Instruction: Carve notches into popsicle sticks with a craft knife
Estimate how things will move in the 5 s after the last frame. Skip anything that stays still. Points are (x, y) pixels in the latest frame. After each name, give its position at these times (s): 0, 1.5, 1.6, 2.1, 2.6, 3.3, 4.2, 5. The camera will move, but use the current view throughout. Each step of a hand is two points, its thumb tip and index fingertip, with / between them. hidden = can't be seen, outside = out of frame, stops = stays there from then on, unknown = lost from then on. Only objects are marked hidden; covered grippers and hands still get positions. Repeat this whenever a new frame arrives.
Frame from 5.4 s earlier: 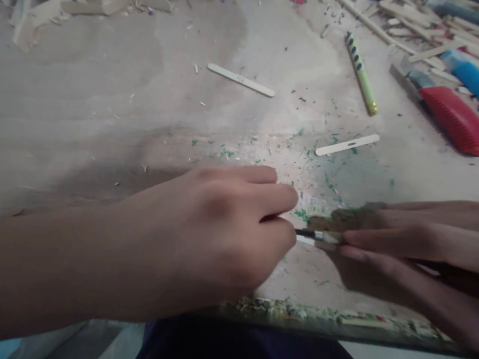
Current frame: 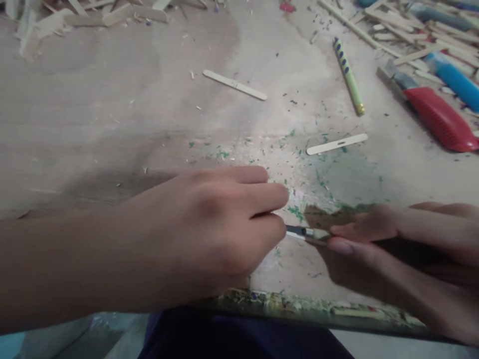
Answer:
slim craft knife: (325, 235) hidden hidden (346, 210) (342, 225) (336, 229) (326, 226) (326, 226)
wooden popsicle stick: (290, 235) (291, 210) (291, 206) (291, 216) (286, 223) stops
left hand: (256, 217)/(251, 246) (274, 198)/(258, 217) (274, 195)/(257, 210) (273, 215)/(266, 231) (276, 199)/(267, 212) (257, 207)/(255, 231) (250, 213)/(245, 243) (245, 217)/(240, 245)

